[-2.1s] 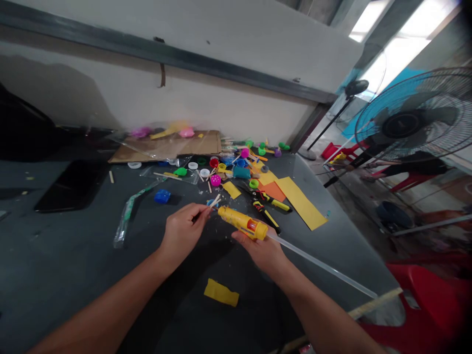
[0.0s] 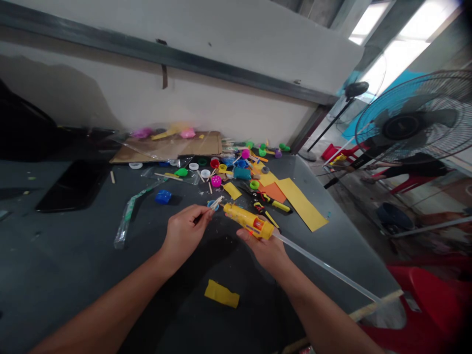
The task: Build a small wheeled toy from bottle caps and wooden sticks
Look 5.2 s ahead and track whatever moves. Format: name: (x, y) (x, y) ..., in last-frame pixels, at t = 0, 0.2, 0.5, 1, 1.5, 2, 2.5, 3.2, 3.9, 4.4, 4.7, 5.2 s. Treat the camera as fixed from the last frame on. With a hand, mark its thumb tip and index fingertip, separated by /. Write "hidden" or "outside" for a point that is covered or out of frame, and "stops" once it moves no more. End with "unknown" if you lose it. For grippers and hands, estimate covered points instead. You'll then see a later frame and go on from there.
right hand: (237, 228)/(240, 229) (235, 231)/(239, 237) (237, 229)/(239, 231) (235, 232)/(239, 236) (235, 232)/(241, 238) (234, 233)/(240, 241) (242, 225)/(242, 224) (240, 228)/(241, 225) (237, 231)/(240, 233) (240, 228)/(241, 225) (236, 231)/(241, 233) (237, 230)/(243, 235)

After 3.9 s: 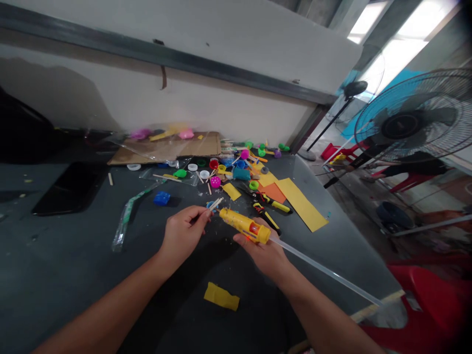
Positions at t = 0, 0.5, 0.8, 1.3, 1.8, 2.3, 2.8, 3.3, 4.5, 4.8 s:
yellow hot glue gun: (246, 226) (251, 221) (246, 226) (247, 224) (252, 220) (248, 224) (249, 223) (266, 210) (310, 210) (315, 211)
short wooden stick: (214, 205) (214, 204) (214, 204) (214, 204) (214, 204) (214, 204) (214, 204) (213, 205) (203, 197) (202, 198)
left hand: (210, 212)/(212, 217) (211, 212)/(212, 218) (210, 212)/(212, 216) (210, 214)/(211, 217) (210, 214)/(212, 217) (210, 213)/(212, 218) (210, 212)/(212, 218) (211, 213)/(211, 217) (200, 206)/(201, 208) (199, 206)/(201, 208)
right hand: (236, 232)/(239, 234) (239, 229)/(240, 226) (235, 233)/(240, 235) (236, 231)/(242, 236) (239, 228)/(241, 223) (236, 232)/(240, 233) (237, 231)/(238, 228) (261, 213)/(252, 219) unknown

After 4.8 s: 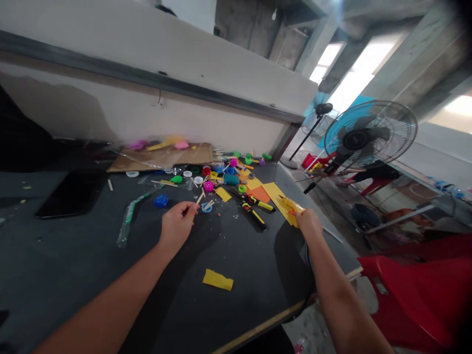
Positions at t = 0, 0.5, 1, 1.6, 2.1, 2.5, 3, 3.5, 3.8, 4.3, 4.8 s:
short wooden stick: (200, 199) (203, 200) (205, 203) (214, 210) (211, 209) stops
left hand: (197, 205)/(198, 208) (197, 208)/(199, 211) (200, 209)/(201, 213) (207, 214)/(208, 219) (204, 210)/(206, 213) stops
right hand: (297, 213)/(303, 213) (219, 197)/(215, 198) (218, 199)/(218, 199) (222, 202)/(220, 201) (217, 205)/(216, 204) (216, 207)/(215, 205) (216, 208)/(215, 206) (216, 209)/(215, 207) (216, 210)/(214, 208) (215, 207)/(214, 201) (215, 209)/(213, 205)

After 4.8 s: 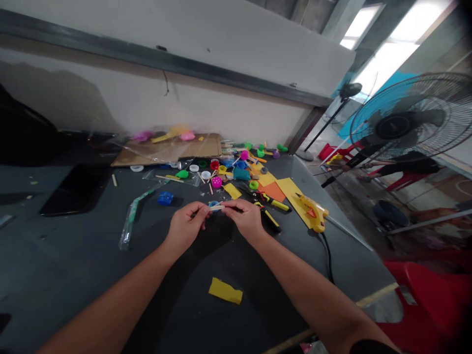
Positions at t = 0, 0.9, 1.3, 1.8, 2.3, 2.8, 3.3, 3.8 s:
left hand: (210, 207)/(210, 214) (212, 212)/(215, 204) (209, 212)/(215, 209) (209, 211)/(215, 211) (208, 210)/(214, 207) (209, 211)/(214, 208) (208, 210)/(214, 210) (210, 210)/(213, 205)

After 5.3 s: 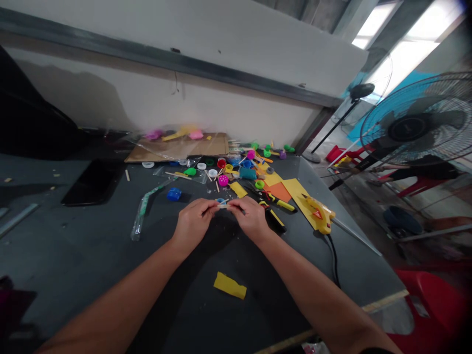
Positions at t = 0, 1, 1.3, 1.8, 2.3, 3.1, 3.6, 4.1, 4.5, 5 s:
short wooden stick: (223, 206) (223, 206) (222, 206) (222, 206) (223, 201) (223, 206) (214, 196) (217, 203) stops
short wooden stick: (223, 206) (224, 206) (223, 206) (223, 206) (223, 201) (223, 206) (215, 196) (218, 203) stops
left hand: (217, 206)/(219, 206) (218, 206)/(221, 203) (216, 204)/(219, 203) (216, 204)/(218, 204) (216, 204)/(218, 198) (217, 205)/(217, 203) (208, 198)/(207, 195) (211, 201)/(211, 199) stops
right hand: (229, 207)/(226, 206) (229, 205)/(230, 211) (228, 208)/(227, 202) (229, 205)/(225, 205) (232, 202)/(229, 203) (230, 205)/(229, 211) (229, 201)/(222, 197) (229, 198)/(226, 198) (225, 202)/(221, 202) (225, 202)/(222, 202)

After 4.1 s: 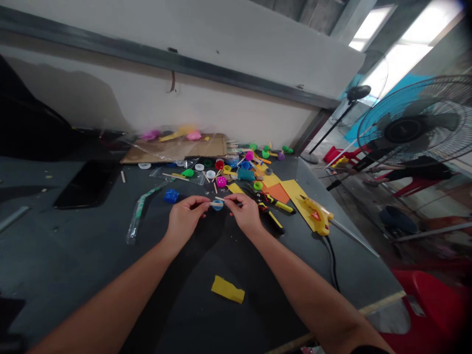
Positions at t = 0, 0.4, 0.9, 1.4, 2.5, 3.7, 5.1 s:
yellow hot glue gun: (316, 213) (316, 213) (316, 213) (316, 213) (319, 213) (258, 205) (244, 211)
short wooden stick: (215, 205) (215, 205) (215, 204) (216, 205) (216, 201) (229, 214) (214, 201)
short wooden stick: (216, 205) (216, 205) (216, 204) (217, 205) (217, 201) (230, 214) (214, 201)
left hand: (209, 203)/(209, 201) (210, 204)/(210, 202) (210, 201)/(211, 201) (210, 204)/(210, 205) (209, 201)/(208, 202) (223, 212)/(223, 214) (211, 204)/(211, 207)
right hand: (227, 200)/(225, 200) (223, 204)/(219, 204) (223, 204)/(220, 204) (227, 200)/(225, 200) (318, 221)/(323, 227) (238, 214)/(242, 210) (233, 221)/(235, 220)

